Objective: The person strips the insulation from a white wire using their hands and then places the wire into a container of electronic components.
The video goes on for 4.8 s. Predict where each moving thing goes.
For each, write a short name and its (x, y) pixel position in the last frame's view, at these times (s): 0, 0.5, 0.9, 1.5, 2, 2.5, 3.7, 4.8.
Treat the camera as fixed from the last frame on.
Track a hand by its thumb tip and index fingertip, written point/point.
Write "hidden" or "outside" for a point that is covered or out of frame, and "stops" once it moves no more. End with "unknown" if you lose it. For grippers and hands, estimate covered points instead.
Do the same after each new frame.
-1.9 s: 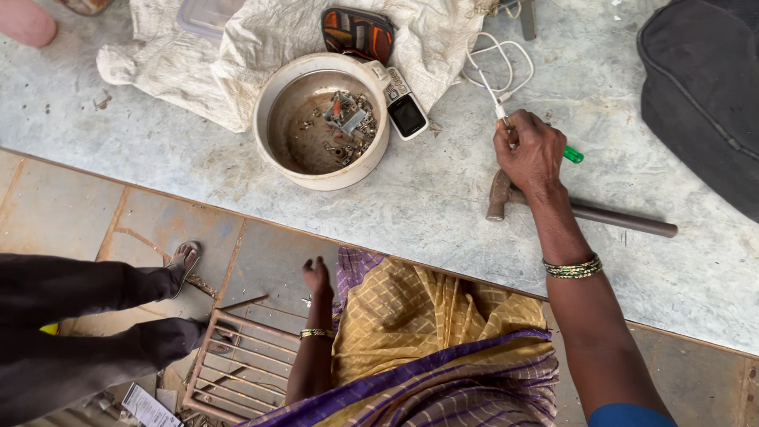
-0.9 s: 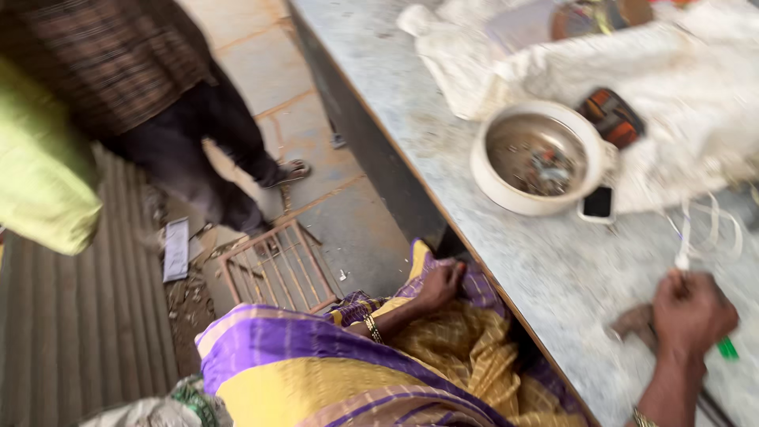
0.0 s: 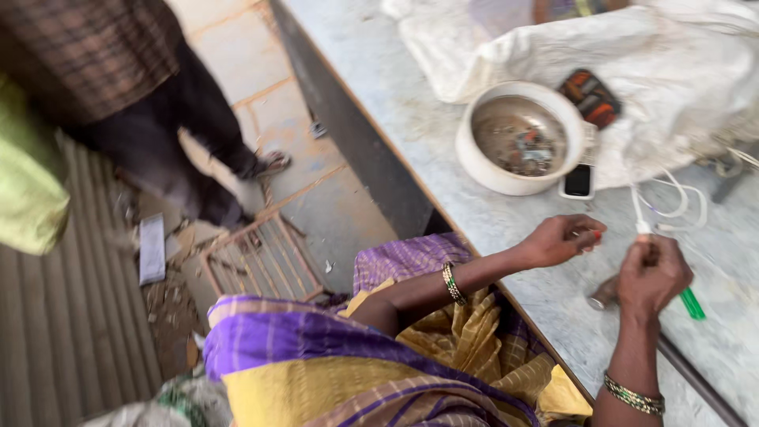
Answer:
white USB cable: (664, 206) (656, 192) (665, 197) (676, 200) (670, 200) (668, 205) (658, 205) (655, 201)
left hand: (596, 238)/(602, 231) (640, 230)/(626, 248) (642, 230)/(630, 248) (646, 234)/(648, 245) (643, 237)/(645, 247) (645, 242)/(644, 254) (648, 249)/(645, 252) (647, 245)/(644, 247)
right hand: (645, 244)/(642, 248) (623, 246)/(630, 249) (624, 248)/(634, 251) (647, 244)/(638, 246) (639, 248)/(644, 249) (631, 258)/(640, 259) (635, 256)/(636, 269) (634, 257)/(637, 266)

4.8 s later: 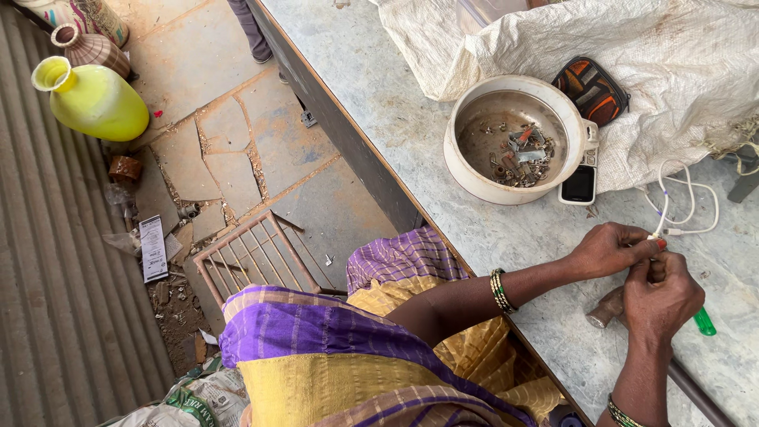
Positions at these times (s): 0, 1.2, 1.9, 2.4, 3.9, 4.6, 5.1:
white USB cable: (674, 202) (686, 199) (686, 207) (693, 209) (689, 205) (687, 208) (676, 209)
left hand: (660, 249)/(656, 248) (659, 243)/(667, 248) (657, 241)/(659, 251) (658, 245)/(658, 251) (655, 241)/(660, 246) (656, 240)/(663, 245) (652, 235)/(648, 254)
right hand: (645, 261)/(647, 271) (666, 248)/(658, 256) (655, 256)/(670, 257) (658, 256)/(668, 260) (650, 255)/(665, 255) (664, 249)/(643, 252) (654, 256)/(663, 263)

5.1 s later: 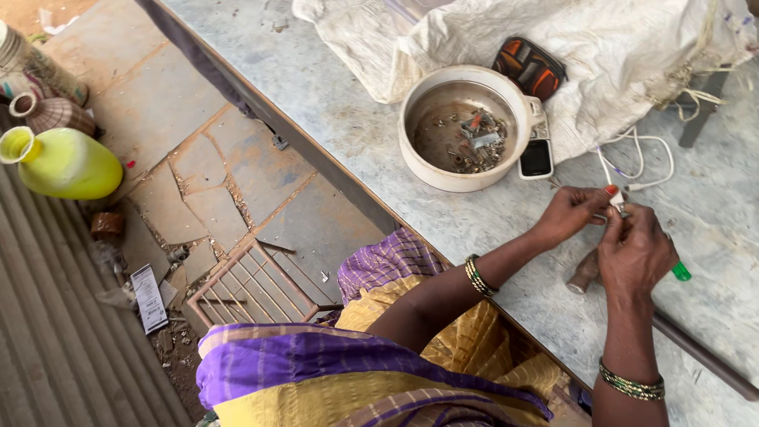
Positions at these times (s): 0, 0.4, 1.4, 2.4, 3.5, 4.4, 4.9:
white USB cable: (625, 161) (620, 164) (622, 164) (606, 166) (605, 169) (596, 169) (597, 171)
left hand: (611, 191)/(614, 209) (623, 198)/(621, 217) (614, 198)/(620, 200) (612, 198)/(621, 192) (621, 194)/(632, 198) stops

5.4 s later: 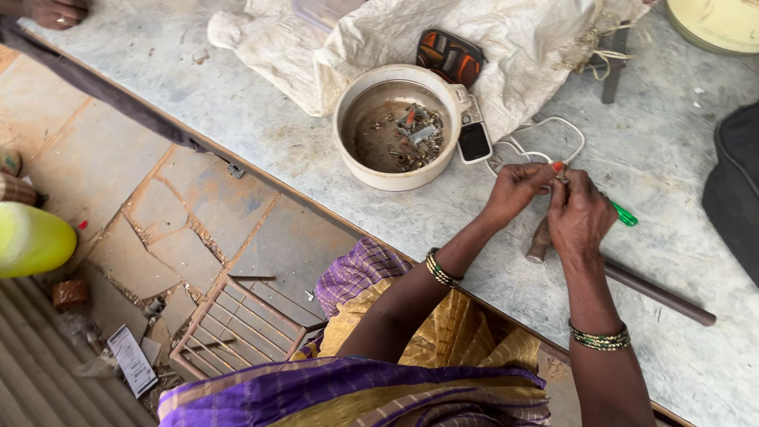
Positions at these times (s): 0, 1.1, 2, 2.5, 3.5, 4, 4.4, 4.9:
left hand: (555, 170)/(560, 178) (550, 173)/(558, 178) (547, 175)/(559, 177) (548, 175)/(557, 187) (545, 174)/(556, 190) stops
right hand: (556, 182)/(567, 177) (566, 184)/(566, 185) (553, 181)/(545, 184) (548, 178)/(540, 183) (545, 180)/(535, 191) (540, 181)/(533, 194) (546, 180)/(547, 183) (545, 188)/(550, 183)

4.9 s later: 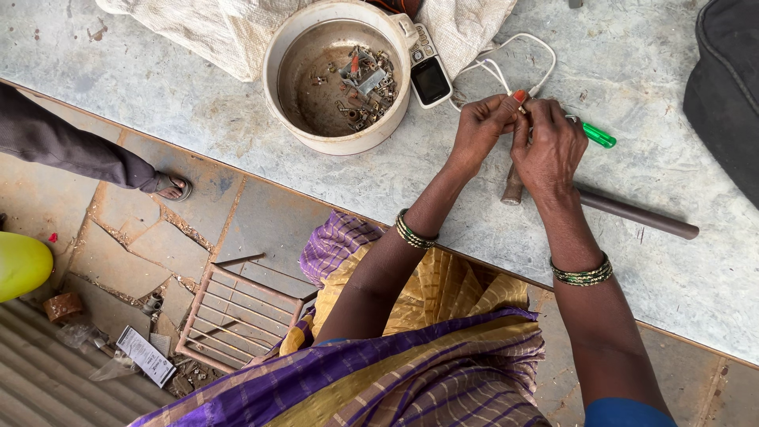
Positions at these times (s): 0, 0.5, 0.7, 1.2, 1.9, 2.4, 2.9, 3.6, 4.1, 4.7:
white USB cable: (500, 69) (503, 67) (502, 69) (505, 71) (512, 62) (505, 64) (509, 65) stops
left hand: (515, 100)/(526, 106) (516, 99)/(524, 117) (516, 97)/(523, 118) (521, 98)/(533, 103) (524, 99)/(531, 102) (519, 98)/(529, 89) (526, 104)/(532, 89) (524, 100)/(533, 109) (524, 100)/(527, 83) (521, 98)/(529, 87)

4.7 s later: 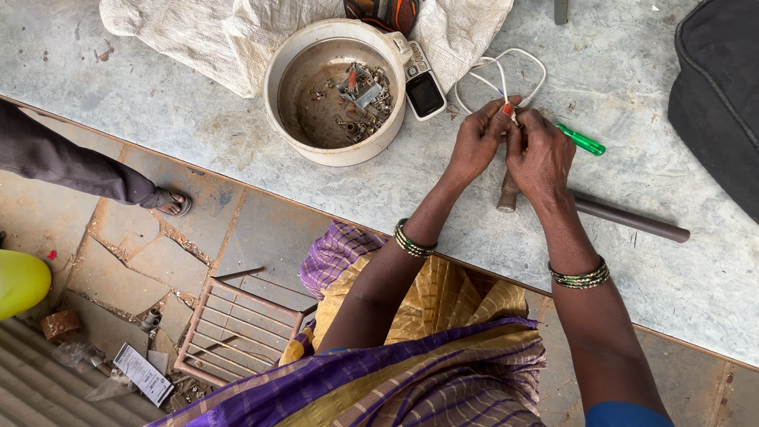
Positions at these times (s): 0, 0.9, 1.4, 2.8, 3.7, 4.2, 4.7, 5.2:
left hand: (510, 112)/(517, 101) (511, 114)/(517, 113) (506, 106)/(529, 107) (509, 111)/(525, 111) (515, 114)/(521, 122) stops

